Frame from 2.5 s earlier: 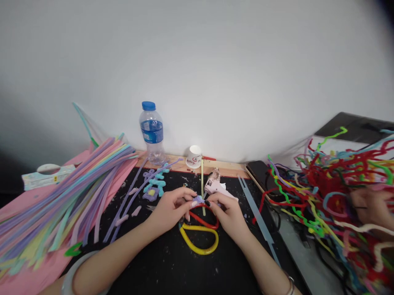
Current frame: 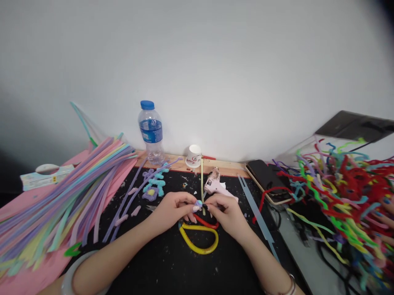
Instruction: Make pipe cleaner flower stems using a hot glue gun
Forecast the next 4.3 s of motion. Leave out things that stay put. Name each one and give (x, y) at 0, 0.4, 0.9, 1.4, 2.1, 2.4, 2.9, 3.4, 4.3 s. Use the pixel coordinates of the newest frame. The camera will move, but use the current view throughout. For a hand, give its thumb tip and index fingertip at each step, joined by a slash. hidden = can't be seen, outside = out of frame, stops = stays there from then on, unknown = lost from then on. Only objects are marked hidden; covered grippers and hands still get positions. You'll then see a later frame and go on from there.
left hand: (200, 207)/(200, 207) (200, 204)/(200, 206) (200, 206)/(200, 205) (198, 207)/(200, 205) (196, 205)/(200, 198) (196, 204)/(200, 202) (196, 206)/(201, 205) (198, 208)/(200, 204) (199, 207)/(198, 210)

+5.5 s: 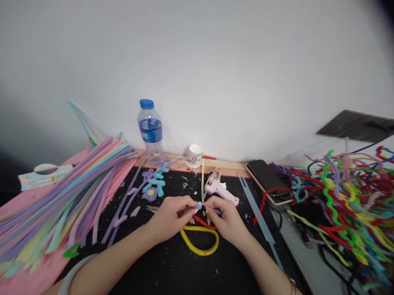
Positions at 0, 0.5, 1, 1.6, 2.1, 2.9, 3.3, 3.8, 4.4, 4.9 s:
left hand: (197, 210)/(199, 212) (197, 211)/(199, 214) (197, 211)/(201, 203) (196, 209)/(200, 204) (193, 210)/(199, 206) (197, 210)/(199, 206) (196, 207)/(198, 204) (196, 208)/(198, 203) (196, 208)/(197, 209) (197, 209)/(198, 207)
right hand: (205, 208)/(204, 216) (206, 208)/(208, 219) (206, 207)/(201, 211) (206, 208)/(201, 213) (205, 211)/(201, 216) (205, 209)/(200, 213) (205, 209)/(199, 210) (206, 209)/(200, 213) stops

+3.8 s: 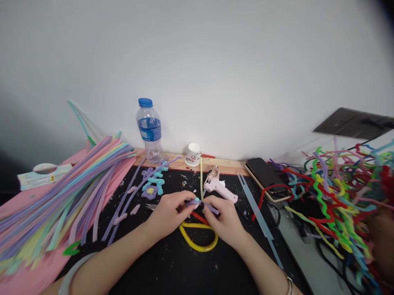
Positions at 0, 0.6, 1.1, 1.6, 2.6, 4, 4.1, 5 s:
left hand: (195, 205)/(197, 201) (196, 206)/(197, 207) (196, 207)/(197, 205) (197, 209)/(197, 205) (194, 205)/(198, 209) stops

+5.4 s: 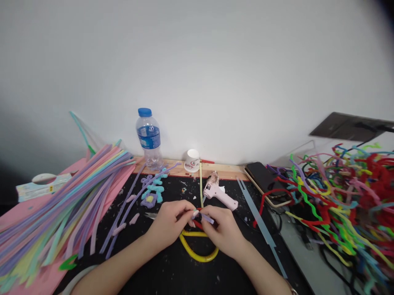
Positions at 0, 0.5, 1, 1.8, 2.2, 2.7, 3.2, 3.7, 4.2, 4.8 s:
right hand: (205, 220)/(199, 224) (202, 222)/(202, 226) (205, 215)/(206, 229) stops

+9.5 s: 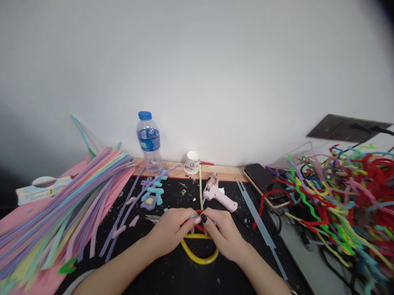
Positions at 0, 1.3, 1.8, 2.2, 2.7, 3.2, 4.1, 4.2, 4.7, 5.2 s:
left hand: (198, 218)/(196, 231) (198, 215)/(203, 216) (195, 213)/(191, 227) (195, 213)/(190, 227) (199, 216)/(195, 226) (194, 213)/(191, 229) stops

